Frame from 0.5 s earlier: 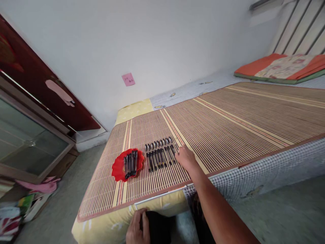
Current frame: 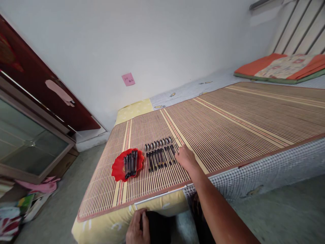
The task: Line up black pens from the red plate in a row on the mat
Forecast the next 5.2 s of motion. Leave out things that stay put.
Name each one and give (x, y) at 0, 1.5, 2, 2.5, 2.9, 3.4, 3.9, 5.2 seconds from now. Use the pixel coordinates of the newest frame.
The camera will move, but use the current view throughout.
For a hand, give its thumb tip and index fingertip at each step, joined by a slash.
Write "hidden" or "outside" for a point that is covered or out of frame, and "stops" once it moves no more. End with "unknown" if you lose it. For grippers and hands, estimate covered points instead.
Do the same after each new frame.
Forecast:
right hand: (177, 153)/(179, 152) (183, 151)/(181, 152) (180, 152)/(178, 152) (179, 152)/(178, 152) (184, 150)/(179, 149) (182, 151)/(178, 151) (181, 154)/(179, 154) (180, 140)/(178, 143)

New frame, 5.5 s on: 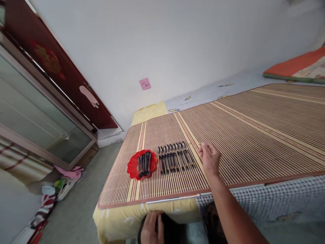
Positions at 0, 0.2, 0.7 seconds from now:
left hand: (158, 215)/(163, 214) (155, 196)/(157, 193) (148, 162)/(147, 164)

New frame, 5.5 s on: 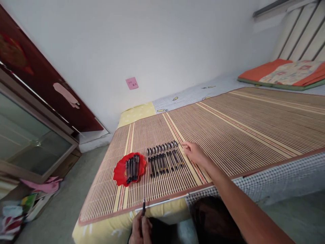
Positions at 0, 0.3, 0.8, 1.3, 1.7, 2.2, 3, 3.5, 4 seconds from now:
black pen: (144, 209) (150, 217) outside outside outside outside outside (169, 240) (170, 233)
thin pen refill: hidden hidden hidden hidden hidden hidden hidden (195, 228) (183, 234)
left hand: (145, 216)/(145, 211) (153, 223)/(151, 217) outside/(169, 235) outside outside outside outside (179, 242)/outside (186, 238)/(184, 241)
right hand: (183, 150)/(179, 146) (171, 210)/(167, 208) (168, 229)/(172, 226) (167, 237)/(172, 235) (172, 234)/(171, 235) (173, 234)/(171, 234) (177, 229)/(175, 229) (199, 197)/(195, 196) (181, 214)/(178, 212)

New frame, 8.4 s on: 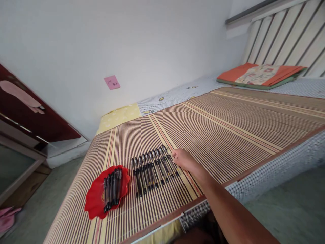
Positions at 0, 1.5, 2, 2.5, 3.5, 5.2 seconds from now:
black pen: hidden hidden hidden hidden (125, 179) (144, 185)
clear and black pen cap: hidden hidden hidden hidden (123, 164) (168, 149)
right hand: (174, 161)/(172, 158) (174, 161)/(173, 161) (171, 153)/(169, 154) (165, 152)/(163, 152) (160, 151)/(157, 152) (169, 145)/(168, 146)

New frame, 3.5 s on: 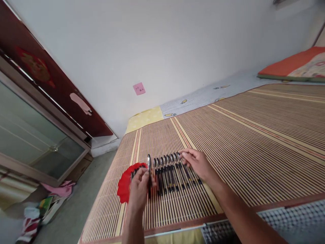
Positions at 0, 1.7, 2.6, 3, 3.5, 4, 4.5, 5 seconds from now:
black pen: (149, 175) (166, 183) (167, 184) (167, 184) (168, 183) (168, 183) (164, 176) (164, 179)
clear and black pen cap: (149, 161) (190, 153) (190, 153) (191, 152) (190, 152) (190, 152) (186, 152) (186, 152)
left hand: (148, 170)/(150, 175) (166, 173)/(171, 177) (167, 174)/(172, 178) (168, 174)/(173, 179) (169, 175)/(174, 179) (170, 174)/(174, 180) (169, 175)/(168, 179) (169, 176)/(169, 178)
right hand: (182, 154)/(178, 154) (191, 149)/(190, 150) (190, 149)/(191, 152) (191, 150)/(190, 150) (191, 150)/(191, 152) (190, 150)/(190, 152) (165, 162)/(166, 165) (166, 165)/(166, 168)

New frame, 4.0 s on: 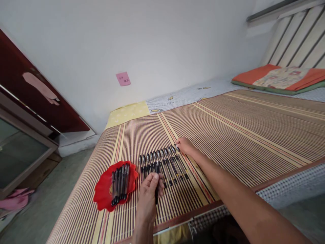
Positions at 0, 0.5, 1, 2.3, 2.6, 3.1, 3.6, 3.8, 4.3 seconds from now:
black pen: (157, 182) (153, 175) (153, 178) (159, 177) (161, 187) (152, 182) (156, 182) (159, 181) (192, 165)
thin pen refill: hidden hidden hidden hidden hidden (164, 170) (162, 176) (163, 182) (159, 180)
left hand: (159, 172)/(163, 178) (158, 173)/(156, 177) (157, 175)/(157, 177) (163, 174)/(162, 182) (163, 175)/(168, 184) (155, 174)/(157, 177) (155, 173)/(161, 180) (156, 174)/(161, 175) (157, 174)/(159, 174)
right hand: (177, 146)/(177, 148) (154, 160)/(154, 162) (155, 163)/(155, 166) (160, 162)/(157, 166) (163, 158)/(161, 160) (171, 151)/(168, 152) (158, 159)/(157, 160) (153, 167)/(155, 168) (184, 150)/(184, 152)

